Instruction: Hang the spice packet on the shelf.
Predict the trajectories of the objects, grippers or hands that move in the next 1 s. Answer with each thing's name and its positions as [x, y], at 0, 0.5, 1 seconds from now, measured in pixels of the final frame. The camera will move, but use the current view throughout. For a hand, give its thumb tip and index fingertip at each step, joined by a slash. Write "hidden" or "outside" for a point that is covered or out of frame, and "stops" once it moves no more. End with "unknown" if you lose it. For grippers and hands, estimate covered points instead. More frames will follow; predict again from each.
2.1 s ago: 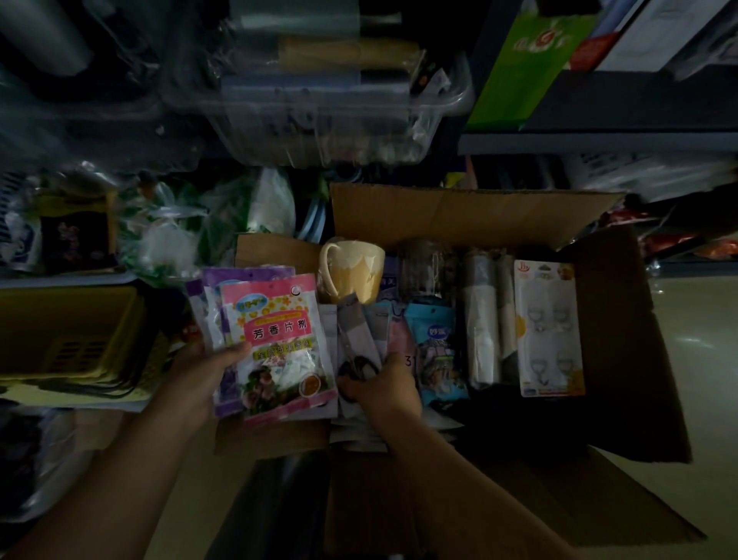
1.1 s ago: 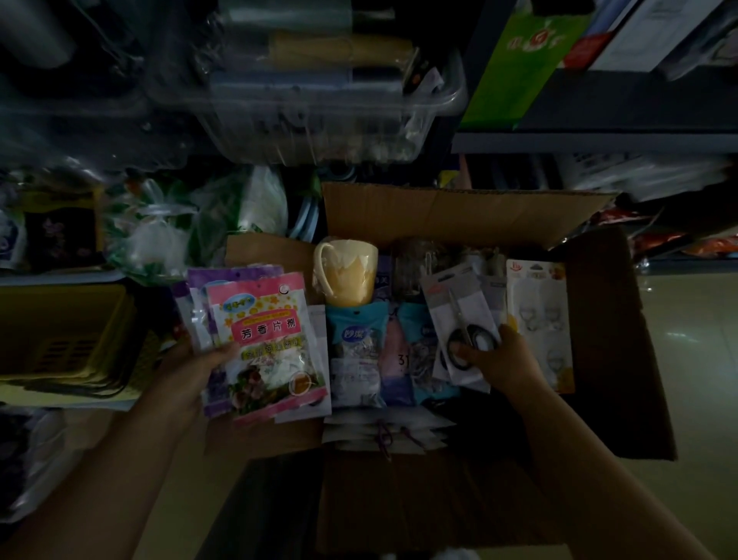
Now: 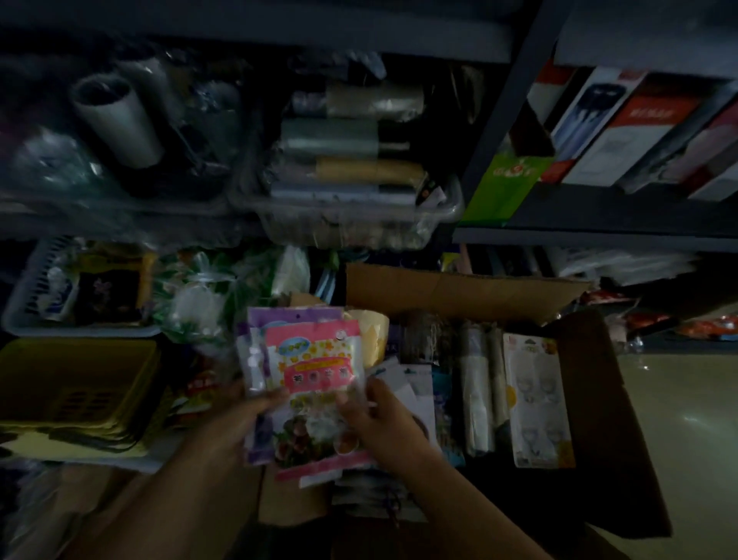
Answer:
pink sachet packet: [317, 398] [311, 294] [50, 103]
purple lavender sachet packet: [263, 375] [230, 292] outside
purple lavender sachet packet: [246, 364] [175, 261] outside
left hand: [293, 391]/[298, 375] [226, 294]/[258, 283] outside
right hand: [335, 392]/[349, 378] [314, 315]/[336, 290] [44, 144]/[98, 115]

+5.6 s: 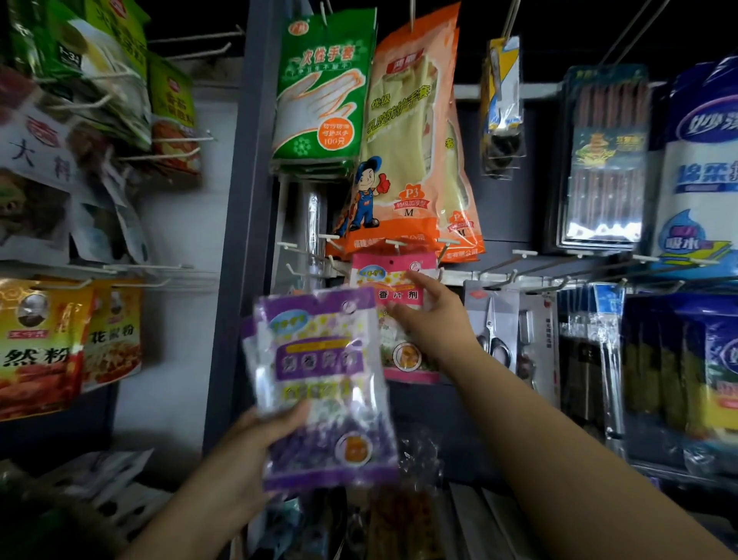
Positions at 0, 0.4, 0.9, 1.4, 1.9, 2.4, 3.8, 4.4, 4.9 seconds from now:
pink sachet packet: [394, 316] [409, 288] [396, 315] [398, 304] [394, 301] [393, 299] hidden hidden hidden
purple lavender sachet packet: [325, 387] [362, 336] [343, 336] [347, 325] [345, 329] [351, 341] [380, 319] [381, 317] [383, 323]
purple lavender sachet packet: [250, 352] [298, 323] [283, 333] [280, 315] [279, 320] [288, 322] [306, 406] [308, 408] [369, 408]
left hand: [324, 400]/[327, 388] [359, 354]/[362, 332] [341, 349]/[335, 332] [345, 335]/[340, 324] [344, 342]/[340, 328] [347, 350]/[334, 329] [298, 395]/[303, 394] [301, 395]/[307, 395] [345, 332]/[351, 342]
right hand: [386, 302]/[405, 267] [406, 302]/[407, 274] [407, 298]/[404, 269] [412, 289]/[416, 256] [413, 290]/[400, 260] [413, 307]/[404, 273] [386, 286]/[403, 284] [390, 284]/[406, 291] [396, 291]/[438, 277]

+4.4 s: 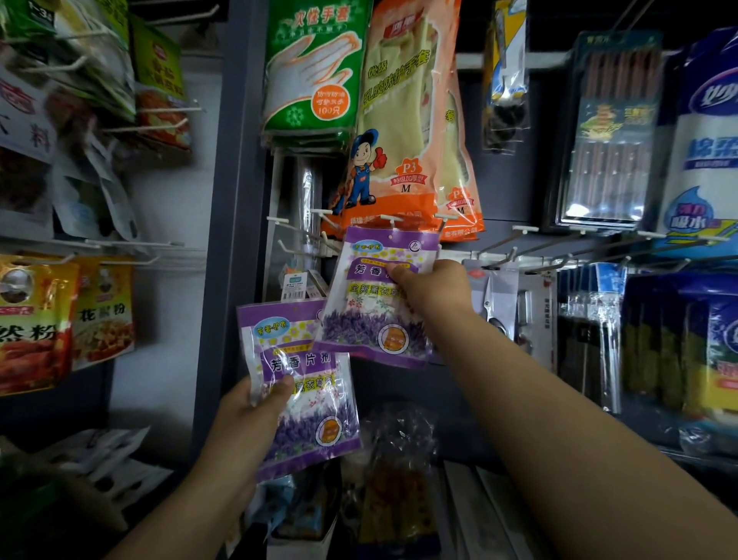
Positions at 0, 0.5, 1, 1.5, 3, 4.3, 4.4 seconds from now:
purple lavender sachet packet: [376, 296] [377, 302] [376, 294] [378, 303] [399, 256] hidden hidden
purple lavender sachet packet: [300, 387] [361, 386] [369, 379] [372, 384] [368, 351] [385, 318] [381, 323]
left hand: [292, 374]/[298, 374] [337, 309]/[344, 321] [363, 326]/[356, 320] [365, 332]/[359, 325] [346, 344]/[342, 322] [405, 254]/[402, 227] [405, 259]/[399, 236]
right hand: [385, 262]/[402, 269] [391, 269]/[434, 255] [378, 267]/[386, 239] [382, 270]/[402, 246] [369, 330]/[406, 264] [390, 283]/[400, 244] [392, 292]/[401, 251]

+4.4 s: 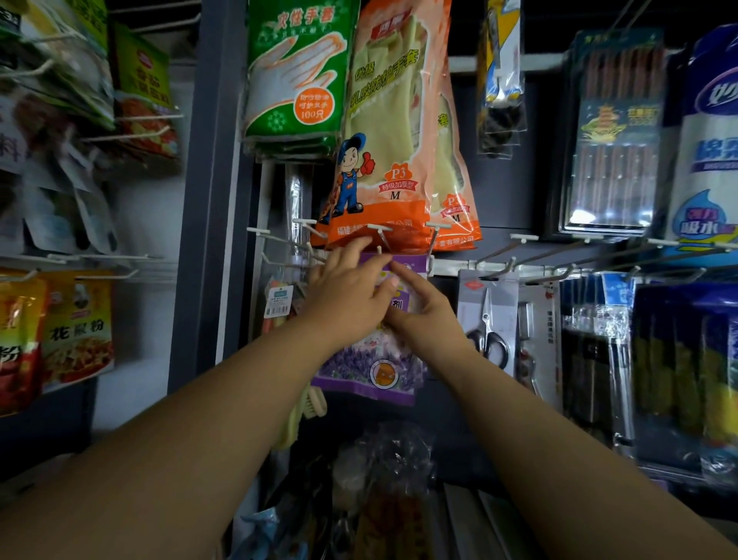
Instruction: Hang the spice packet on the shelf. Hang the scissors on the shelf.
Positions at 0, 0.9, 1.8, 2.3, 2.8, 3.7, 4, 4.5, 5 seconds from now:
purple lavender sachet packet: [367, 343] [375, 315] stops
left hand: [394, 271]/[389, 247] [324, 541]/[341, 517] unknown
right hand: [382, 306]/[391, 262] [406, 413]/[418, 364] unknown

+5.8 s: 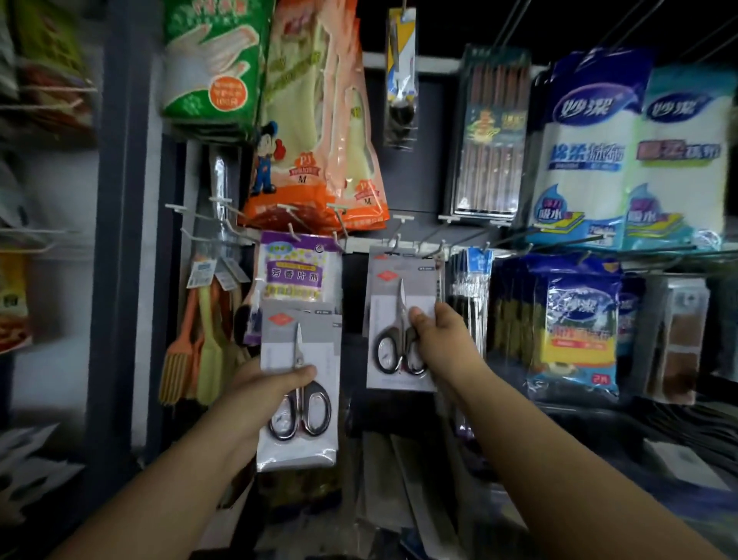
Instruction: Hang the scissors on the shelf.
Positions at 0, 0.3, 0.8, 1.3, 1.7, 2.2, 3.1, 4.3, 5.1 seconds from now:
black-handled scissors on grey card: [299, 384] [307, 367] [310, 368] [307, 374] [304, 377] [329, 377] [300, 382] [313, 389] [337, 359]
black-handled scissors on grey card: [337, 358] [345, 342] [347, 345] [344, 349] [340, 352] [366, 376] [402, 302] [395, 290] [400, 290]
black-handled scissors on grey card: [402, 323] [398, 299] [394, 288] [394, 295] [387, 292] [392, 293] hidden hidden hidden
left hand: [317, 375]/[317, 358] [326, 358]/[326, 341] [330, 360]/[326, 343] [323, 362]/[322, 345] [322, 366]/[320, 352] [343, 372]/[343, 354] [317, 371]/[315, 354] [330, 380]/[329, 362] [352, 353]/[354, 338]
right hand: [408, 302]/[416, 301] [409, 279]/[400, 284] [408, 268]/[397, 272] [401, 281]/[401, 294] [394, 291]/[404, 305] [361, 360]/[347, 374] [419, 282]/[414, 300] [415, 264]/[406, 287] [414, 264]/[404, 283]

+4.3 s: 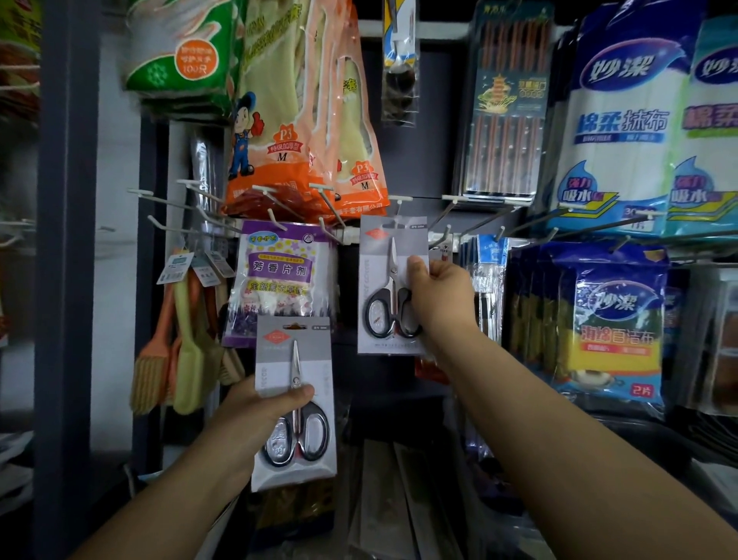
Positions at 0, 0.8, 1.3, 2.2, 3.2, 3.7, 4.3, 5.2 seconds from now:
black-handled scissors on grey card: [295, 402] [320, 367] [351, 357] [353, 336] [332, 383] [394, 311] [389, 290] [393, 292]
left hand: [314, 391]/[313, 370] [337, 360]/[340, 342] [365, 352]/[366, 332] [368, 329]/[361, 309] [347, 377]/[347, 354] [328, 379]/[328, 385] [303, 411]/[307, 423] [291, 458]/[297, 465]
right hand: [415, 255]/[406, 281] [414, 255]/[403, 277] [413, 269]/[405, 300] [397, 244]/[389, 255] [362, 340]/[370, 339] [403, 257]/[394, 272] [400, 243]/[395, 258] [403, 328]/[417, 319]

